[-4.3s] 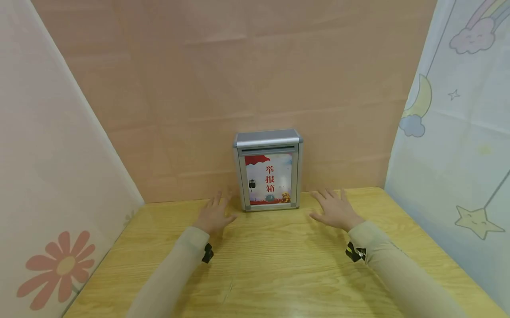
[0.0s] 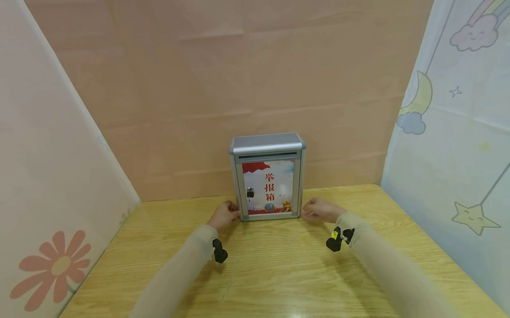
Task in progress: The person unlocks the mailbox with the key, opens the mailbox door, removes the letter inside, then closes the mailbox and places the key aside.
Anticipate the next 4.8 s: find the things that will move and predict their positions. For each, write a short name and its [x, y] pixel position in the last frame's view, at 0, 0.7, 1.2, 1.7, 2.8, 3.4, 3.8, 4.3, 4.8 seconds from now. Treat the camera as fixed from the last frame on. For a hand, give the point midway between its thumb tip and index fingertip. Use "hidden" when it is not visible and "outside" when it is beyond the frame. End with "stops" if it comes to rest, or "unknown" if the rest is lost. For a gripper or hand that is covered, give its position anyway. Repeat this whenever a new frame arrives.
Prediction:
black-headed keys: [249, 193] [249, 193] [249, 193] [248, 194] [250, 192] [250, 194] [250, 195] [252, 199] [262, 210]
right hand: [307, 211] [260, 197] [252, 197] [251, 197] [252, 197] [252, 196] [252, 198] [255, 202] [267, 216]

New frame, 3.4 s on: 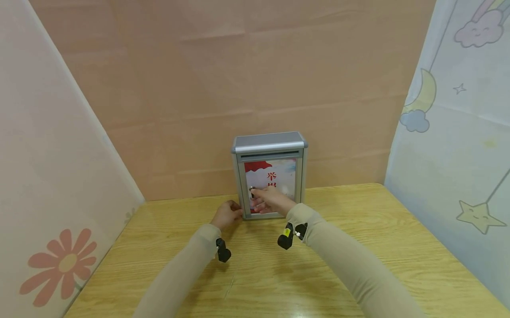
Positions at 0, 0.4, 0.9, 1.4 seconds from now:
black-headed keys: [253, 193] [253, 194] [255, 198] [265, 210]
right hand: [254, 195] [254, 197] [257, 201] [269, 215]

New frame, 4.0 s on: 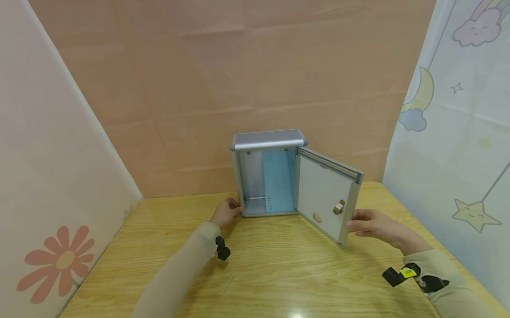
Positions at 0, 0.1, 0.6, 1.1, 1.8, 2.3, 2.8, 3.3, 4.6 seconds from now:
light blue envelope: [279, 181] [279, 181] [279, 181] [279, 181] [280, 182] [276, 182] [267, 209] [198, 176] [218, 223]
left hand: [243, 210] [244, 210] [246, 215] [268, 189] [270, 185] [267, 186] [251, 207] [189, 187] [207, 224]

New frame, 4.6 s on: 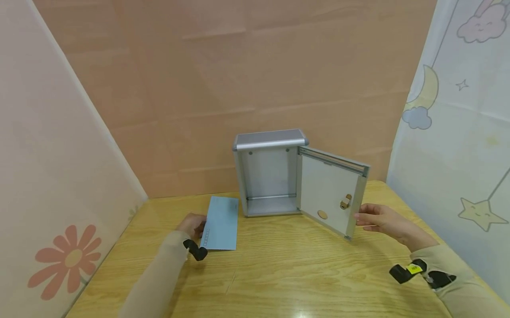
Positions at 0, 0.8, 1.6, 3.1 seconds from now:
left hand: [211, 224] [204, 220] [240, 206] [246, 201]
right hand: [361, 216] [362, 216] [362, 216] [339, 232]

